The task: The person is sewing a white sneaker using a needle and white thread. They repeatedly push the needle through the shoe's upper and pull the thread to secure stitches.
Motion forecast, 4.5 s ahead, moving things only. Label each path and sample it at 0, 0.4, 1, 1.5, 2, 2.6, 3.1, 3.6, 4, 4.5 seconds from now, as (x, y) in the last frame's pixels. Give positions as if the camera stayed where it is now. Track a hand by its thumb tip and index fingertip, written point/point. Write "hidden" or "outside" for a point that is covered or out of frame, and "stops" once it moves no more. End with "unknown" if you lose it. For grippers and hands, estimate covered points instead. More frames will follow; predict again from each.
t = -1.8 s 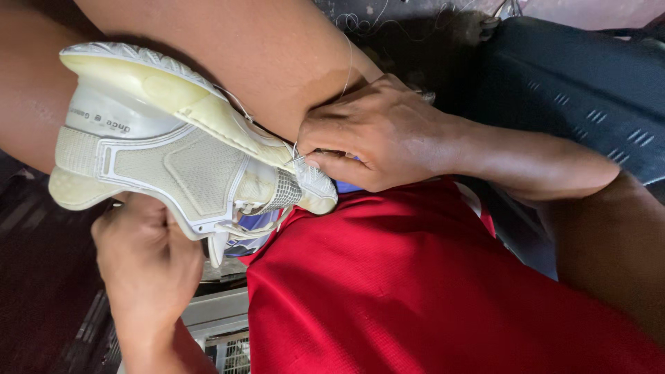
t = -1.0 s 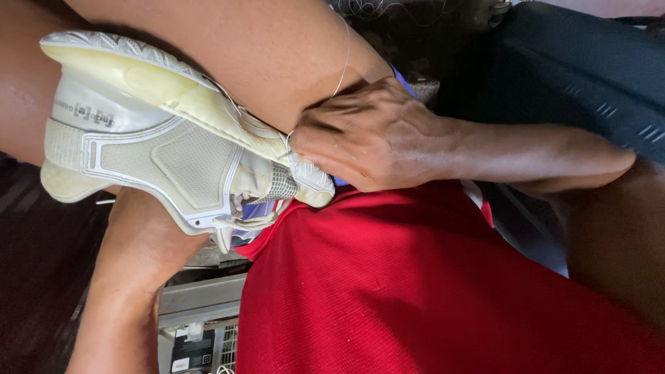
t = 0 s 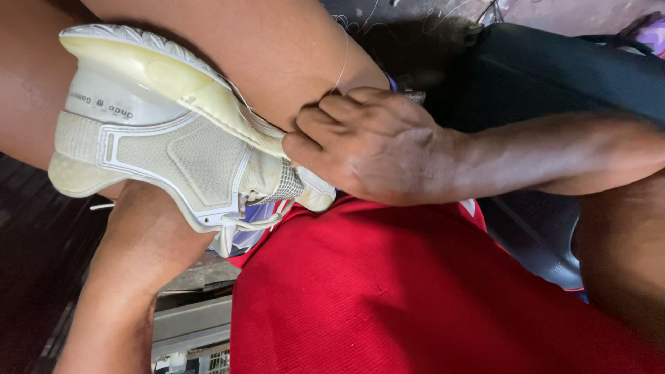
white sneaker: (185, 133) (188, 128) (187, 132) (187, 134) (191, 129) (190, 131) (185, 135) (186, 131) (175, 142) (171, 135)
sewing awl needle: hidden hidden (298, 152) hidden hidden (308, 137) (312, 142) (315, 145) (329, 136) (321, 135)
white thread: (342, 64) (346, 55) (345, 57) (345, 67) (349, 59) (308, 142) (342, 70) (311, 149) stops
left hand: (235, 187)/(231, 169) (234, 187)/(230, 163) (234, 187)/(233, 163) (237, 188)/(235, 166) (236, 190)/(235, 165) (237, 188)/(232, 162) (236, 185)/(233, 161) (232, 190)/(227, 167) (173, 211)/(164, 199) (292, 180)/(281, 150)
right hand: (317, 159)/(313, 137) (299, 166)/(323, 132) (311, 146)/(341, 154) (322, 159)/(319, 141) (305, 167)/(328, 133) (342, 154)/(332, 135) (318, 155)/(316, 137) (315, 162)/(348, 117) (343, 146)/(358, 122) (336, 154)/(351, 126)

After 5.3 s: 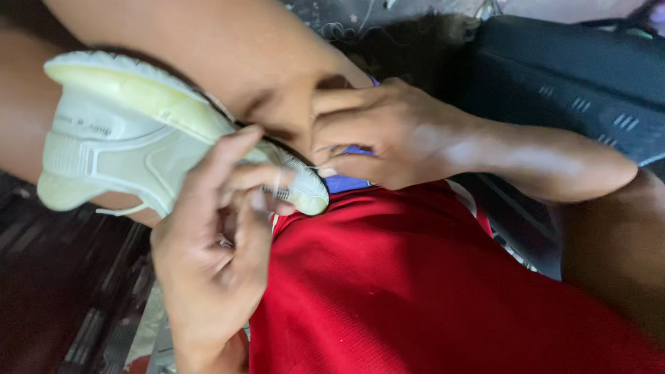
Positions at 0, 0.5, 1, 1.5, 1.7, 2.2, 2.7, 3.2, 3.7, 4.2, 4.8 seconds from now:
white sneaker: (161, 145) (162, 150) (159, 159) (153, 149) (153, 149) (185, 162) (171, 172) (187, 160) (182, 160) (182, 159) (156, 170)
sewing awl needle: hidden hidden hidden hidden (336, 138) (313, 171) (304, 169) (322, 157) (343, 144) hidden hidden
white thread: (301, 169) (293, 133) (291, 113) (298, 100) (290, 134) (305, 120) (306, 119) (315, 115) (308, 160) (312, 77) (302, 91)
left hand: (264, 195)/(246, 135) (325, 200)/(230, 105) (330, 189)/(221, 100) (274, 209)/(224, 171) (168, 251)/(154, 234) (199, 222)/(187, 236) (114, 247)/(112, 261) (215, 207)/(194, 216) (217, 209)/(193, 225) (225, 223)/(216, 211) (243, 223)/(228, 202)
right hand: (319, 174)/(319, 162) (295, 143)/(296, 128) (363, 90)/(338, 50) (326, 164)/(274, 130) (341, 162)/(301, 119) (287, 213)/(261, 148) (286, 214)/(252, 148) (331, 204)/(290, 131) (312, 157)/(327, 146) (260, 142)/(280, 164) (213, 145)/(241, 156)

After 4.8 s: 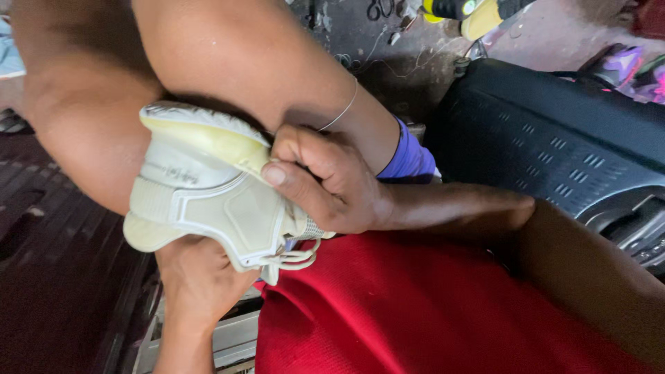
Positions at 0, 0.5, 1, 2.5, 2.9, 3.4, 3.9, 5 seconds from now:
white sneaker: (213, 187) (234, 175) (237, 172) (231, 169) (228, 167) (226, 167) stops
white thread: (343, 112) (353, 139) (352, 116) stops
left hand: (272, 236)/(258, 214) (279, 252)/(258, 214) (277, 213)/(271, 203) (278, 210)/(278, 213) (277, 209)/(279, 211) (274, 208)/(273, 208) (275, 209)/(278, 220) (275, 204)/(277, 214)
right hand: (271, 166)/(292, 176) (385, 105)/(363, 107) (361, 180)/(335, 172) (357, 184)/(333, 173) (350, 187)/(334, 172) (348, 187)/(336, 174) (350, 183)/(330, 175) (336, 185)/(328, 177)

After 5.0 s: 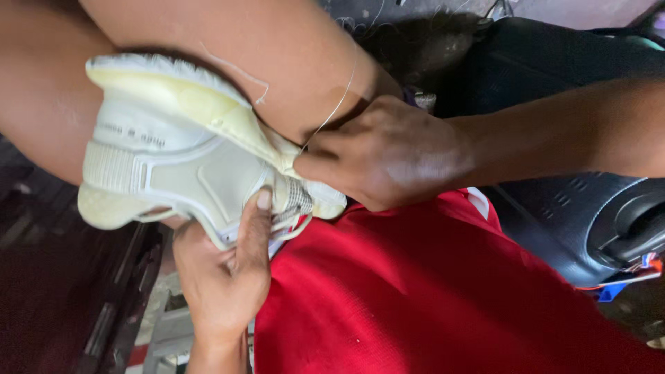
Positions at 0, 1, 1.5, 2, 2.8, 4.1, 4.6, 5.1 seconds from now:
white sneaker: (197, 156) (233, 152) (213, 164) (205, 158) (196, 150) (205, 165) (201, 162) (200, 159)
sewing awl needle: hidden (352, 160) (340, 173) hidden hidden hidden hidden (401, 130)
white thread: (340, 102) (138, 219) (341, 122) (347, 98) (340, 89) (326, 149) (330, 158) (338, 162)
left hand: (262, 196)/(266, 206) (229, 227)/(224, 211) (158, 242)/(179, 238) (252, 213)/(246, 190) (251, 209)/(242, 182) (344, 193)/(323, 182) (315, 199)/(309, 191) (295, 238)/(297, 205)
right hand: (326, 174)/(318, 165) (332, 183)/(327, 169) (326, 192)/(324, 175) (328, 188)/(321, 172) (330, 191)/(315, 168) (360, 169)/(385, 142) (345, 179)/(335, 144) (372, 154)/(369, 133)

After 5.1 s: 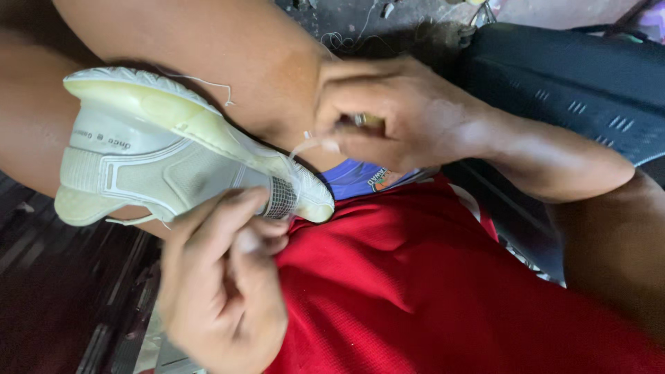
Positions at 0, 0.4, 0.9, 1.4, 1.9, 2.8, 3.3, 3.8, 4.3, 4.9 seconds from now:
white sneaker: (182, 156) (182, 156) (182, 156) (182, 156) (182, 156) (182, 156) (177, 153) (183, 151) (205, 152) (179, 169)
sewing awl needle: (359, 122) (310, 160) (328, 154) (295, 146) (356, 140) (372, 134) hidden hidden hidden (316, 178)
white thread: (299, 154) (285, 166) (308, 163) (291, 154) (292, 157) (310, 175) (349, 185) (309, 116) (305, 145) (297, 120)
left hand: (248, 220)/(248, 187) (192, 257)/(186, 241) (279, 188)/(264, 170) (264, 193)/(252, 185) (239, 230)/(235, 165) (317, 194)/(303, 123) (349, 196)/(253, 97) (364, 203)/(239, 102) (294, 229)/(214, 183) (211, 224)/(196, 218)
right hand: (333, 145)/(328, 126) (301, 181)/(303, 158) (305, 183)/(309, 174) (306, 179)/(294, 153) (331, 180)/(324, 157) (345, 170)/(343, 156) (306, 147)/(305, 138) (385, 94)/(359, 52) (348, 149)/(317, 134) (292, 231)/(266, 161)

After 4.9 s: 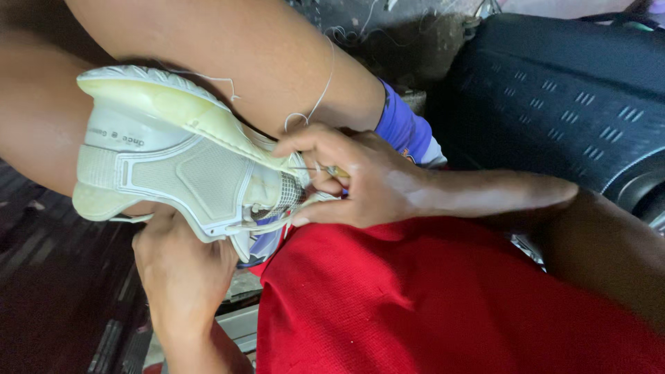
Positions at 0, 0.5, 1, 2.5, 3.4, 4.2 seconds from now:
white sneaker: (195, 158) (194, 152) (218, 157) (208, 159) (206, 156) (214, 156)
white thread: (312, 112) (317, 114) (288, 156) (81, 240) (301, 150) (303, 153)
left hand: (225, 214)/(210, 208) (214, 212)/(203, 205) (160, 228)/(149, 220) (18, 264)/(57, 269) (133, 228)/(117, 218) (166, 219)/(155, 226)
right hand: (305, 223)/(281, 152) (297, 211)/(277, 148) (308, 209)/(291, 145) (300, 211)/(280, 147) stops

